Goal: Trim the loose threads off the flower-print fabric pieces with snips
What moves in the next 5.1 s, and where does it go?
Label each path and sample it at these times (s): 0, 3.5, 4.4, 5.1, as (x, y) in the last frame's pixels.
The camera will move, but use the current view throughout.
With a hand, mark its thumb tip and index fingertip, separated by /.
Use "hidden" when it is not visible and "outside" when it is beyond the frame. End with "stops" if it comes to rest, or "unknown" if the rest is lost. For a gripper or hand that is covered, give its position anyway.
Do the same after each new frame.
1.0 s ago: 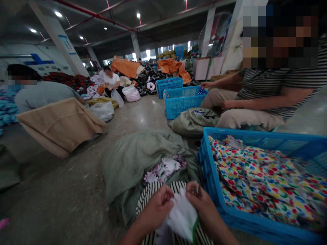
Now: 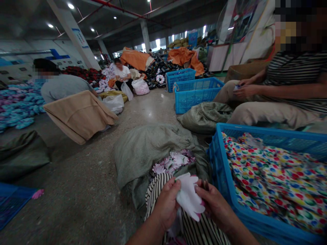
white and pink flower-print fabric piece: (189, 195) hidden (191, 176) (193, 183)
small thread snips: (205, 186) hidden (213, 184) (215, 175)

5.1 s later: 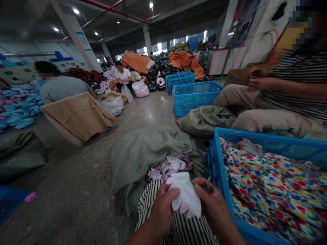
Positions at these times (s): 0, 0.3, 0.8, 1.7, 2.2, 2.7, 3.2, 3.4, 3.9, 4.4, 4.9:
white and pink flower-print fabric piece: (184, 194) (186, 205) (178, 188) (172, 177) (182, 195) (176, 194) (182, 203) (182, 202) (188, 183) (186, 189) (178, 179)
small thread snips: (208, 185) (202, 189) (194, 190) (216, 187) (199, 182) hidden hidden hidden (202, 183) (207, 184) (217, 183)
left hand: (175, 185)/(177, 182) (183, 189)/(181, 196) (177, 180)/(178, 191) (171, 175)/(176, 174) (182, 186)/(180, 184) (175, 177)/(173, 179) (183, 184)/(180, 187) (181, 184)/(180, 186) (187, 212)/(196, 203) (181, 182)/(183, 176) (173, 175)/(175, 169)
right hand: (195, 184)/(194, 185) (189, 188)/(190, 191) (182, 186)/(184, 186) (202, 182)/(204, 187) (184, 180)/(187, 186) (193, 183)/(189, 185) (188, 187)/(184, 194) (194, 179)/(191, 191) (193, 182)/(193, 186) (196, 181)/(195, 183) (205, 179)/(205, 189)

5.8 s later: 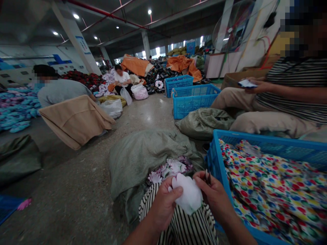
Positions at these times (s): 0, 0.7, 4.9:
small thread snips: (208, 178) hidden (208, 190)
left hand: (183, 188)/(184, 181) (185, 186)/(186, 189) (177, 194)/(181, 189)
right hand: (196, 178)/(195, 177) (197, 190)/(191, 179) (201, 191)/(200, 203)

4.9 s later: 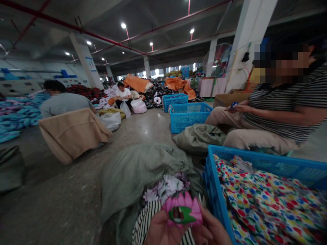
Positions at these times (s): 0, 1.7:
white and pink flower-print fabric piece: (182, 212) outside
small thread snips: (202, 202) (196, 212)
left hand: (174, 207)/(177, 202) outside
right hand: (196, 203)/(196, 217) (187, 204)/(189, 210)

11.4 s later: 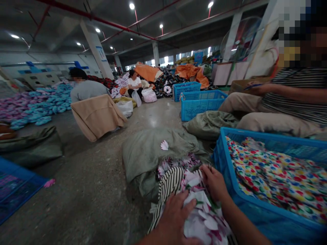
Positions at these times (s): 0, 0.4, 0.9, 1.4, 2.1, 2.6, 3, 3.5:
small thread snips: hidden (227, 175) hidden hidden (217, 159) (210, 159) (212, 159) (208, 159)
bunch of flower-print fabric pieces: (202, 214) (196, 211) (201, 210) (200, 205) (199, 174) stops
white and pink flower-print fabric piece: hidden hidden hidden (233, 195) (203, 165) (196, 161) (194, 160) (192, 159)
left hand: outside/(194, 203) (188, 221)/(186, 185) (193, 244)/(193, 205) (195, 233)/(200, 205) (201, 157)/(204, 160) (191, 155)/(196, 158) (193, 156)/(193, 156) (192, 154)/(191, 153)

